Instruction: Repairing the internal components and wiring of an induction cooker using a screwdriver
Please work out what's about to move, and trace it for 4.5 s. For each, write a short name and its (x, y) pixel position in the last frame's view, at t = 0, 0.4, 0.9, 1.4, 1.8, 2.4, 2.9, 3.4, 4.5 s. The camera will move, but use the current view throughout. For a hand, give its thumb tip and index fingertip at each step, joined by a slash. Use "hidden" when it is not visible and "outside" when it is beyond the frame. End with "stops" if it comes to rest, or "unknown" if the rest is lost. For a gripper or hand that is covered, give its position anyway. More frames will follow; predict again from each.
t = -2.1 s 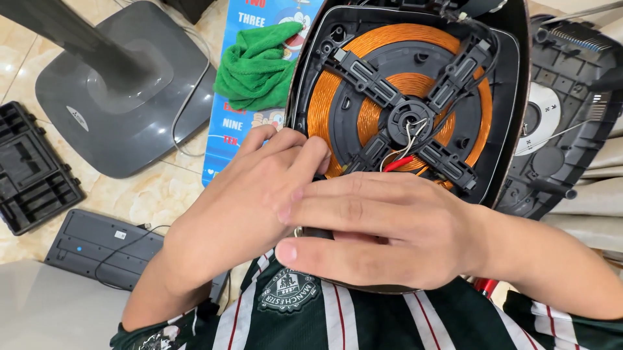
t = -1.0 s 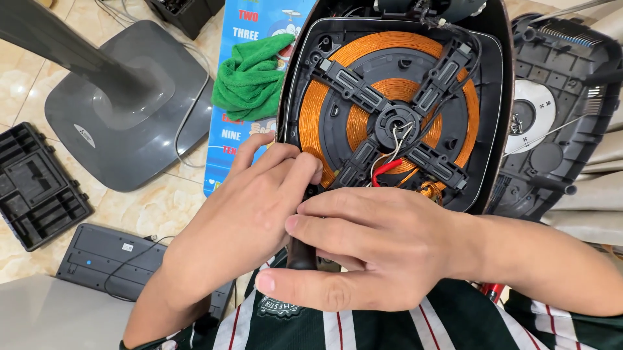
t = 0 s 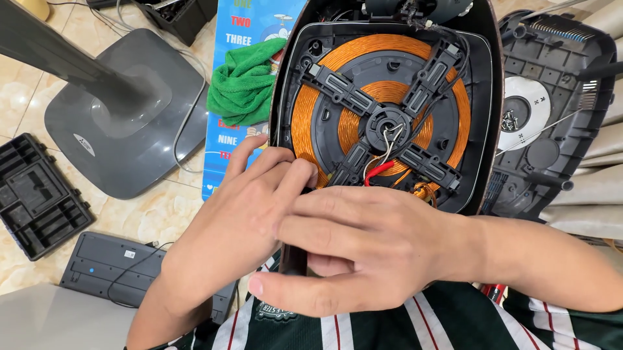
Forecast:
black-handled screwdriver: (295, 251) (301, 254) (301, 251) (298, 267) (303, 258) (303, 275) (304, 261) (298, 273) (333, 256)
left hand: (302, 207)/(306, 186) (303, 208)/(308, 187) (300, 219)/(311, 189) (308, 211)/(314, 183) (304, 217)/(314, 182) (308, 211)/(313, 185) (298, 224)/(315, 189) (306, 219)/(311, 196) (292, 212)/(316, 196)
right hand: (295, 258)/(258, 277) (301, 276)/(266, 286) (295, 272)/(265, 283) (287, 288)/(258, 293) (289, 281)/(264, 292) (290, 291)/(262, 296) (292, 283)/(265, 296) (286, 294)/(253, 309) (354, 275)/(338, 305)

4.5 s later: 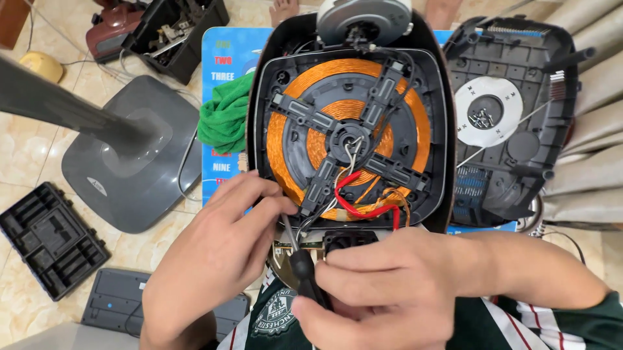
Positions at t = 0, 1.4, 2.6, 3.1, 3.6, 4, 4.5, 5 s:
black-handled screwdriver: (303, 265) (520, 247) (527, 116) (522, 187) (514, 323) (504, 311) (502, 327) (517, 323)
left hand: (273, 229)/(291, 212) (420, 287)/(413, 289) (327, 231)/(317, 231) (349, 253)/(336, 237) (421, 263)/(414, 252) (415, 251)/(423, 235) (413, 250)/(422, 236) (416, 250)/(428, 232)
right hand: (323, 281)/(308, 310) (452, 259)/(437, 257) (516, 120)/(529, 112) unknown

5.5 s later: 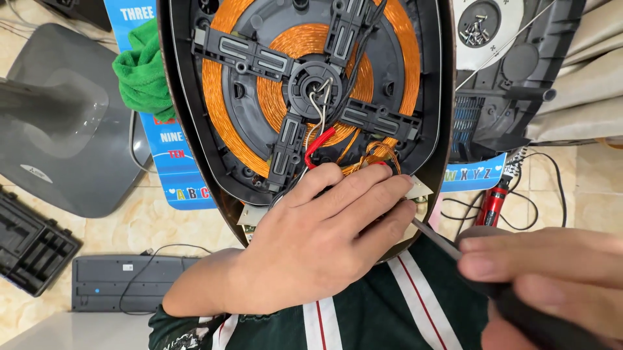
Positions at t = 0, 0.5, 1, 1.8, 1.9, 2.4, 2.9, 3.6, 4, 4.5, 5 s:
black-handled screwdriver: (496, 289) (489, 300) (441, 260) (482, 300) (478, 298) (502, 336) (439, 243) outside outside outside outside
left hand: (400, 221)/(408, 199) (399, 226)/(409, 204) (397, 235)/(411, 210) (391, 238)/(412, 212) (391, 244)/(416, 212) (406, 247)/(423, 217) (400, 238)/(427, 213) (397, 241)/(415, 211) (393, 244)/(404, 220) (402, 239)/(419, 211) (404, 237)/(420, 212)
right hand: (486, 344)/(530, 285) (478, 349)/(499, 293) outside outside outside outside (434, 241)/(438, 261) outside outside outside outside

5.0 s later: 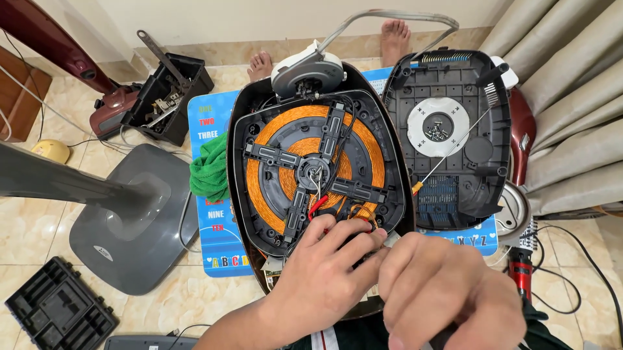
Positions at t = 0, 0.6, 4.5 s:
black-handled screwdriver: (428, 326) (427, 326) (569, 299)
left hand: (378, 269)/(386, 249) (379, 269)/(386, 249) (392, 297)/(387, 288)
right hand: (450, 344)/outside (429, 349)/outside (591, 282)/(591, 287)

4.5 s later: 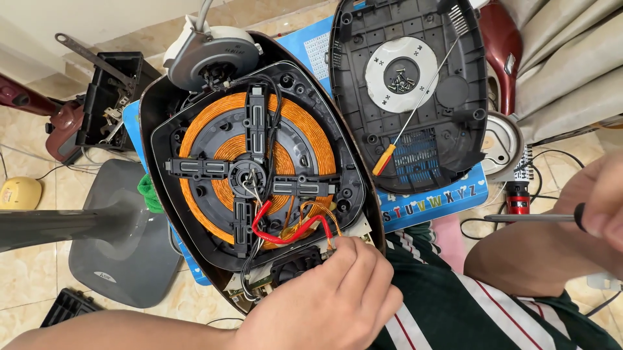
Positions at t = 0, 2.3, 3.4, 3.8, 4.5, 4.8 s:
black-handled screwdriver: (576, 218) (568, 219) (559, 219) stops
left hand: (368, 283)/(362, 274) (371, 293)/(362, 281) (368, 275)/(361, 269) stops
right hand: (599, 195)/(599, 200) outside/(615, 245) outside/(605, 242) outside/(605, 244) (618, 226)/(601, 242) (609, 220)/(595, 239)

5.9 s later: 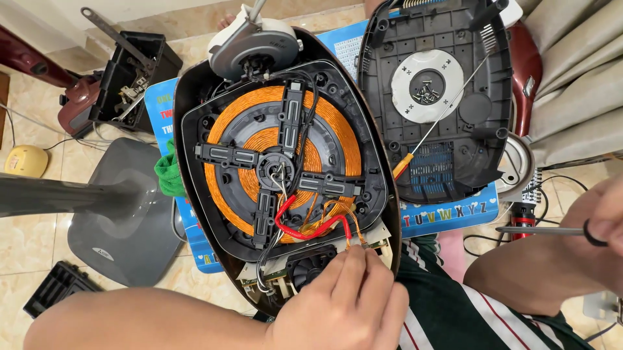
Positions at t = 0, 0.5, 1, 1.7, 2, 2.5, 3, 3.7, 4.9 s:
black-handled screwdriver: hidden (590, 231) (579, 236) (429, 248) (429, 249) (427, 246) stops
left hand: (382, 284)/(379, 281) (391, 290)/(382, 283) (385, 275)/(376, 267) (384, 283)/(379, 267) (382, 287)/(381, 271) (379, 279)/(386, 259) (378, 275)/(386, 252) (387, 273)/(379, 264) (390, 272)/(381, 272)

